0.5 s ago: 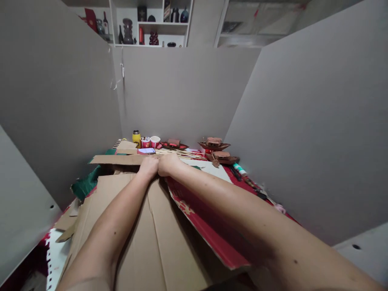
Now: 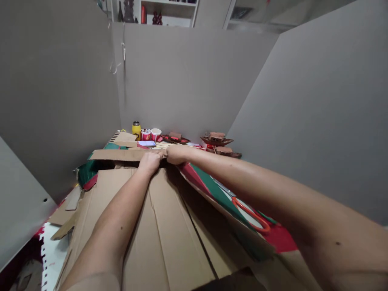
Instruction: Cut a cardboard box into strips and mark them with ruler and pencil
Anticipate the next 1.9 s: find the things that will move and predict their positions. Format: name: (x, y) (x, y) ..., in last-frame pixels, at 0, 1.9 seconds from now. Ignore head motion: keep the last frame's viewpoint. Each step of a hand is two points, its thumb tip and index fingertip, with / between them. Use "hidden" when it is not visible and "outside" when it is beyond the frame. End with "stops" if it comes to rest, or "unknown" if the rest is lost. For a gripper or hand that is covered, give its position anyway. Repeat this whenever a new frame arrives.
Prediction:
large flattened brown cardboard box: (152, 222) (166, 214)
red and green printed cardboard panel: (215, 202) (274, 236)
left hand: (159, 157)/(162, 156) (203, 171)/(190, 162)
right hand: (173, 160)/(173, 160) (256, 178)/(247, 171)

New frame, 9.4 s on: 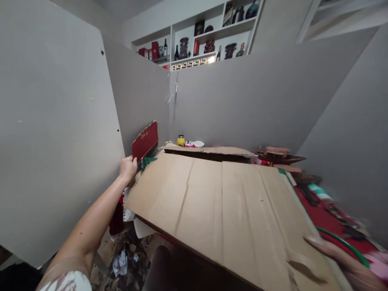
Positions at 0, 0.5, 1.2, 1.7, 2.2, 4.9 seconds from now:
large flattened brown cardboard box: hidden hidden (246, 212) (254, 221) (241, 214) (234, 205)
red and green printed cardboard panel: (145, 144) (152, 140) (161, 158) hidden hidden hidden
left hand: (136, 159)/(137, 162) (143, 157)/(144, 162) (153, 154)/(152, 152) (205, 109)/(221, 120) (282, 169)/(263, 168) (312, 164)/(281, 165)

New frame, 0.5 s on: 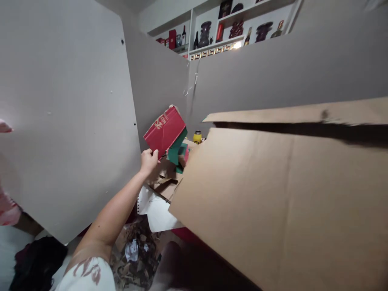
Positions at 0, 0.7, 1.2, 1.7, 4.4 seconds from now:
large flattened brown cardboard box: hidden (274, 218) (294, 232) (273, 222) (260, 209)
red and green printed cardboard panel: (167, 134) (176, 152) hidden hidden hidden
left hand: (156, 151)/(157, 156) (169, 148)/(167, 146) (237, 96)/(256, 110) (335, 173)/(304, 171) (376, 169)/(326, 168)

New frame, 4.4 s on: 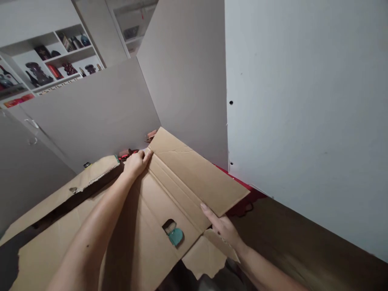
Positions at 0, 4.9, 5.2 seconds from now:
large flattened brown cardboard box: (130, 222) (111, 232) (103, 242)
left hand: (151, 152)/(146, 160) (153, 241)/(149, 233) (153, 241)/(152, 238)

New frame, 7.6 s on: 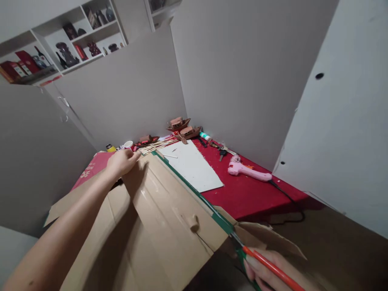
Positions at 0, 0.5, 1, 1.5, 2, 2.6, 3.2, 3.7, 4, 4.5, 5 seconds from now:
large flattened brown cardboard box: (124, 230) (128, 215) (133, 204) (133, 206) (134, 207) (127, 211) (135, 215) (132, 217) (125, 212) (125, 206) (125, 205)
scissors with orange and green handles: (246, 252) (254, 241) (246, 230) (243, 221) (243, 223) (239, 223) (264, 241) (248, 210) (220, 189) (201, 182) (201, 183)
left hand: (141, 154)/(135, 162) (160, 149)/(155, 157) (160, 151)/(153, 158) (160, 153)/(158, 159) (153, 171)/(152, 159) (159, 207)/(175, 200) (190, 160)/(174, 157) (197, 146)/(184, 140) (203, 145)/(187, 138) stops
right hand: (243, 256)/(247, 274) (250, 231)/(252, 266) (233, 214)/(244, 255) (230, 204)/(246, 246) (229, 207)/(245, 242) (224, 202)/(240, 237) (264, 226)/(268, 271) (238, 225)/(258, 228) (219, 191)/(237, 202) (195, 183)/(213, 186) (196, 187)/(214, 188)

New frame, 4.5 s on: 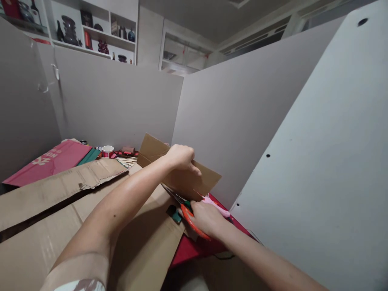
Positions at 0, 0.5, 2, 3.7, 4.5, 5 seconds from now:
large flattened brown cardboard box: (97, 222) (99, 221) (101, 220) (137, 216) (131, 217) (129, 217)
scissors with orange and green handles: (185, 208) (185, 209) (180, 201) hidden (170, 188) (165, 183)
left hand: (203, 175)/(187, 164) (205, 175)/(189, 165) (207, 168)/(188, 162) (218, 167)/(197, 156) (206, 156)/(188, 152) (214, 158)/(191, 152)
right hand: (181, 208)/(193, 214) (182, 212)/(195, 216) (177, 203)/(189, 202) unknown

